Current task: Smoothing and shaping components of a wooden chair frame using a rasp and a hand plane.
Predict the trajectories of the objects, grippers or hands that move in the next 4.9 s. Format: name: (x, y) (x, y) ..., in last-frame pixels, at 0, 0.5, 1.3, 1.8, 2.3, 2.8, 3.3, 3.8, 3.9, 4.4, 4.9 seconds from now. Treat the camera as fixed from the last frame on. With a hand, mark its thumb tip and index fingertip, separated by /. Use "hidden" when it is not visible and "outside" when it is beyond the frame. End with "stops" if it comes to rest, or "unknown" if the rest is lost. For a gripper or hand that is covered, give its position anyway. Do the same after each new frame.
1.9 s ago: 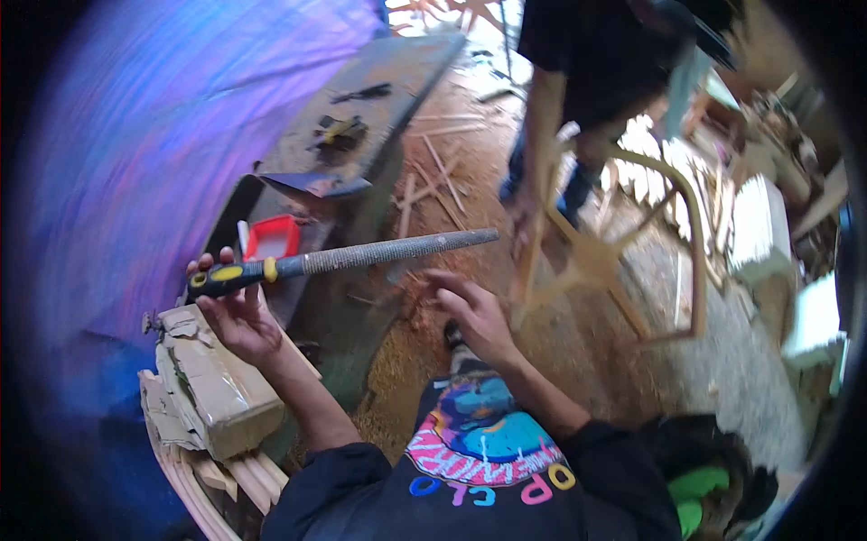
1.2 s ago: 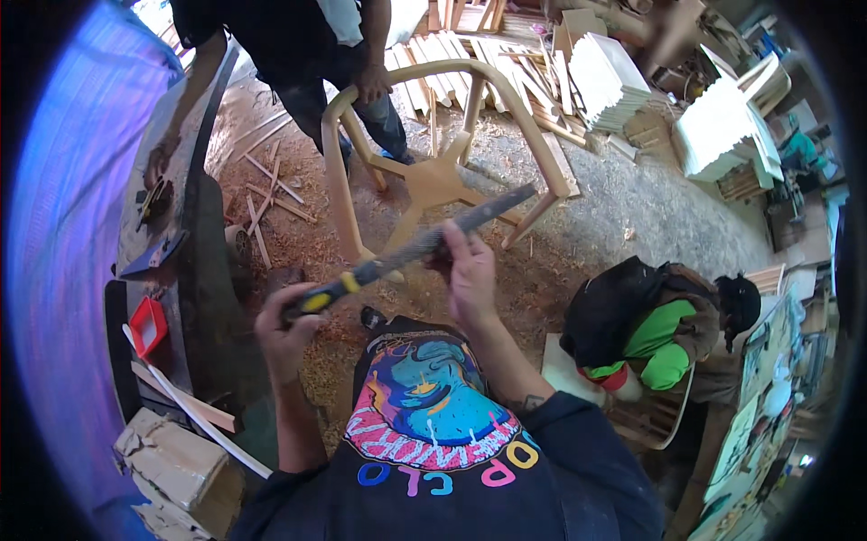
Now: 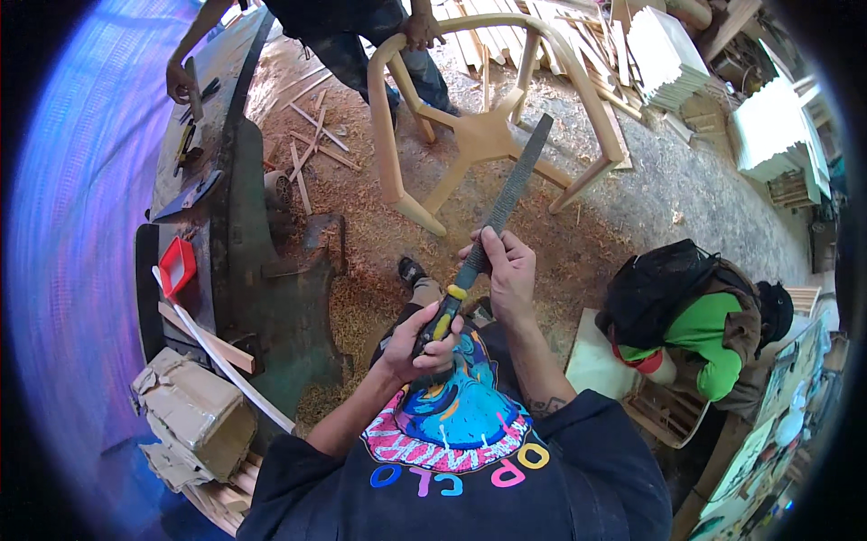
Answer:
metal rasp with black and yellow handle: (490, 230) (471, 211) (485, 211) (458, 238) (432, 219) (426, 204) (539, 250) (536, 256) (534, 256) (499, 246) (434, 252)
wooden chair frame: (484, 135) (484, 135) (484, 135) (484, 135) (482, 133) (474, 139) (479, 142) (481, 141) (482, 140) (479, 140) (472, 149)
left hand: (431, 302)/(455, 326) (402, 278)/(423, 307) (435, 284)/(449, 293) (396, 253)/(398, 246) (379, 168)/(369, 163) (372, 168)/(361, 163) (370, 185)/(388, 197) (369, 186)/(358, 199) (371, 187)/(360, 200) (386, 178)/(362, 186) (388, 128)/(357, 112)
right hand: (487, 233)/(474, 236) (473, 225)/(456, 205) (458, 237)/(474, 204) (458, 262)/(462, 241) (442, 238)/(440, 229) (431, 217)/(422, 219) (554, 267)/(548, 265) (550, 276)/(541, 266) (551, 276)/(543, 267) (520, 271)/(514, 263) (429, 267)/(437, 260)

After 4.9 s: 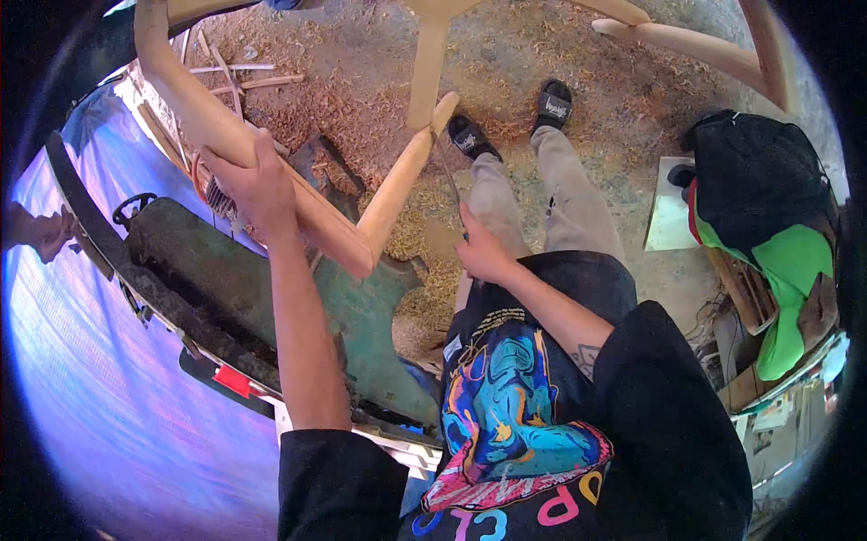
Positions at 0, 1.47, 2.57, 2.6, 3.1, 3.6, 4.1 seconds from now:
metal rasp with black and yellow handle: (458, 206) (457, 186) (571, 146) (586, 142) (600, 75) (603, 58) (592, 59)
wooden chair frame: (439, 8) outside outside outside outside outside outside
left hand: (262, 127)/(202, 146) (255, 144)/(201, 152) (264, 138)/(209, 148) (264, 138)/(210, 148) (252, 148)/(203, 155) (239, 163)/(205, 172) (238, 172)/(195, 176)
right hand: (460, 245)/(467, 208) (469, 236)/(470, 196) (569, 210)/(569, 183) (582, 198)/(585, 176) (574, 97)/(574, 102) (561, 71)/(561, 78) (551, 66)/(547, 70)

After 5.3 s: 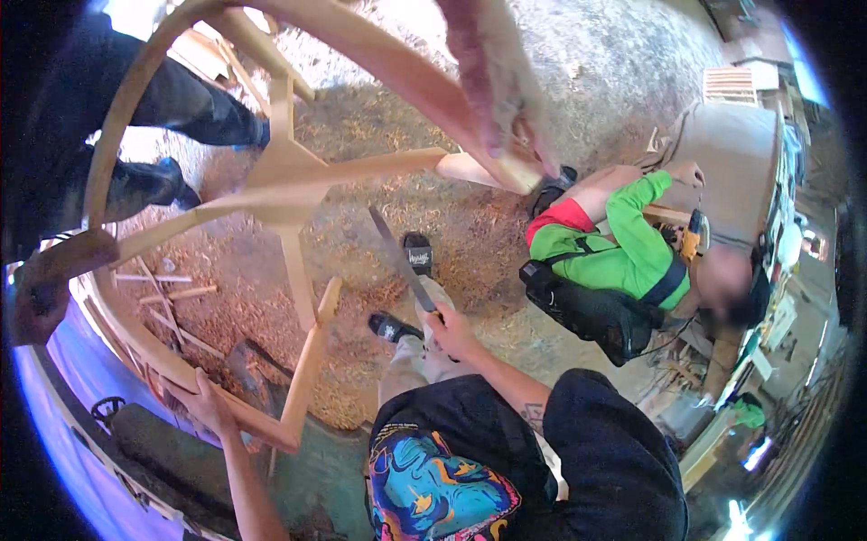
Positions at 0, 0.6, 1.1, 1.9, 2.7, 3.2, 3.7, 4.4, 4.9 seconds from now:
metal rasp with black and yellow handle: (415, 284) (531, 297) (447, 365) hidden hidden hidden hidden hidden hidden
wooden hand plane: (65, 260) (65, 260) (65, 260) (65, 260) (65, 260) (65, 260) (395, 93) (427, 102) (421, 116)
left hand: (193, 370)/(160, 375) (188, 354)/(155, 358) (192, 347)/(159, 355) (203, 526)/(206, 524) (192, 482)/(192, 483) (247, 450)/(218, 443) (403, 355)/(387, 336) (339, 295)/(337, 290) (391, 260)/(371, 261)
right hand: (427, 316)/(430, 308) (504, 351)/(517, 321) (443, 387)/(442, 386) (366, 517)/(325, 489) (428, 454)/(423, 414) (618, 267)/(615, 239) (556, 127)/(545, 104) (494, 124)/(486, 89) (515, 35)/(494, 64)

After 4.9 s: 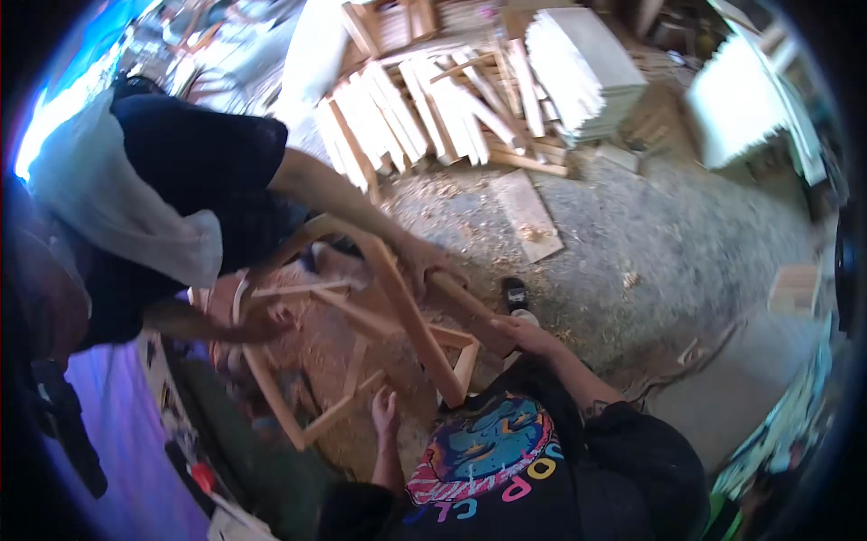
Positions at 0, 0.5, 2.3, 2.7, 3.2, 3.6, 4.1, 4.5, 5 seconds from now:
wooden chair frame: (377, 311) (377, 311) (371, 308) (372, 315) (372, 314) (372, 314) (370, 295) (372, 303) (376, 316)
wooden hand plane: (467, 311) (436, 357) (447, 351) (445, 354) (456, 400) (470, 450) (456, 376) (466, 424) (458, 370)
left hand: (397, 395)/(391, 389) (463, 374)/(426, 389) (419, 315)/(461, 332) (431, 320)/(468, 337) (451, 368)/(483, 378) (472, 423)/(503, 431) (449, 343)/(480, 353) (466, 388)/(491, 398) (450, 340)/(480, 349)
right hand: (493, 322)/(484, 328) (460, 315)/(460, 352) (319, 217)/(334, 223) (372, 240)/(370, 243) (377, 239)/(372, 239) (376, 242)/(371, 239) (311, 202)/(318, 212) (326, 219)/(335, 226) (381, 246)/(377, 241)

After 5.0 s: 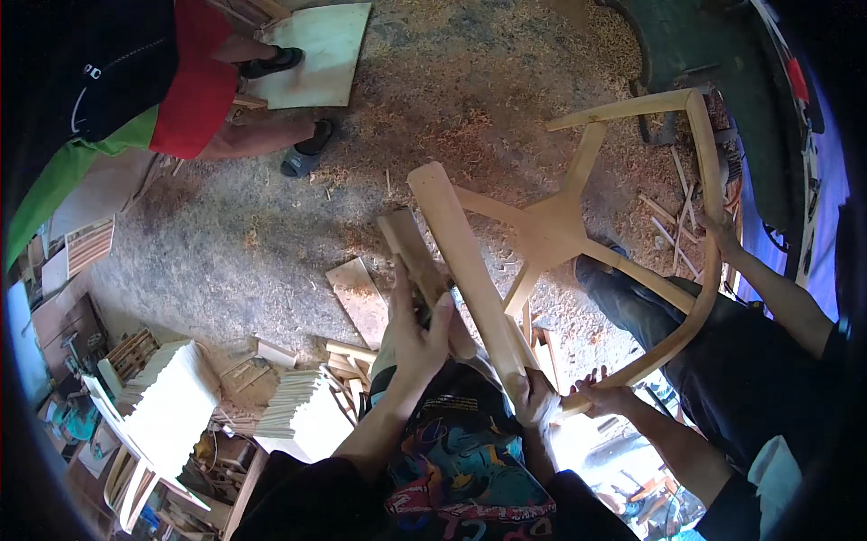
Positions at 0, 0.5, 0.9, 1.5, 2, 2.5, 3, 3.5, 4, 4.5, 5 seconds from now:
wooden hand plane: (427, 281) (357, 101) (419, 241) (440, 283) (456, 300) (463, 319) (471, 330) (470, 330) (466, 323) (452, 298) (397, 179)
left hand: (443, 295)/(400, 258) (377, 97)/(329, 70) (449, 264)/(393, 226) (461, 292)/(404, 251) (477, 317)/(423, 273) (483, 333)/(428, 293) (488, 332)/(429, 290) (488, 328)/(434, 285) (485, 320)/(429, 277) (470, 302)/(420, 262) (408, 176)/(363, 141)
right hand: (521, 377)/(526, 371) (570, 393)/(582, 381) (529, 387)/(537, 382) (514, 380)/(520, 375) (510, 380)/(518, 375) (513, 376)/(520, 374) stops

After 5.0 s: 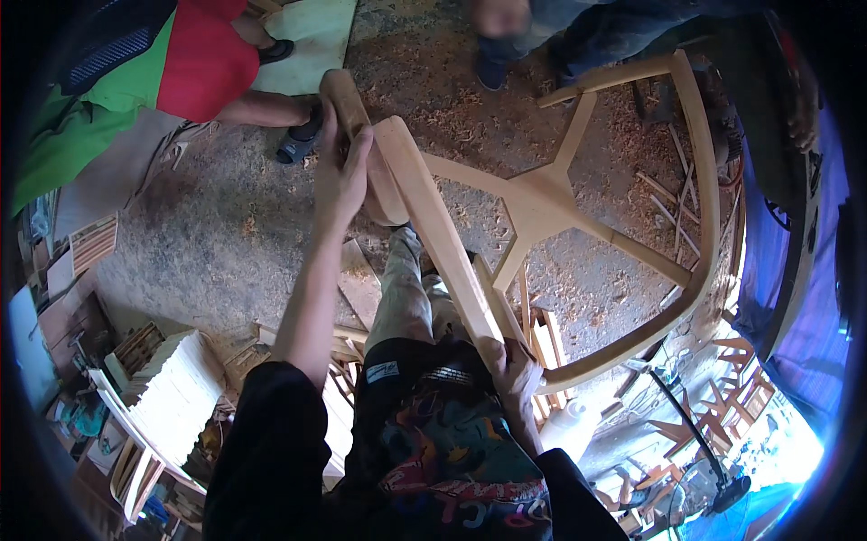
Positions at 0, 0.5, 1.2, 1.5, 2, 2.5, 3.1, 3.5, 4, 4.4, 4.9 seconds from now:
wooden chair frame: (540, 203) (539, 201) (538, 198) (539, 201) (536, 201) (536, 197) (533, 197) (531, 198) (526, 199) (500, 214) (448, 236)
wooden hand plane: (363, 146) (416, 251) (391, 201) (425, 267) (425, 268) (401, 236) (423, 266) (381, 154) (398, 200) (322, 247) (298, 329)
left hand: (370, 140)/(333, 114) (426, 246)/(380, 211) (401, 196)/(359, 164) (444, 265)/(392, 225) (437, 265)/(393, 227) (419, 231)/(374, 191) (439, 256)/(391, 213) (382, 153)/(345, 128) (416, 202)/(369, 166) (314, 243)/(285, 226) (290, 327)/(259, 320)
right hand: (497, 344)/(503, 345) (497, 344)/(505, 345) (496, 345)/(504, 346) (498, 343)/(506, 343) (501, 343)/(505, 341) (501, 346)/(507, 344) (503, 347)/(507, 346) (502, 343)/(507, 342) (501, 342)/(507, 343) (494, 296)/(515, 257) (424, 150)/(404, 121)

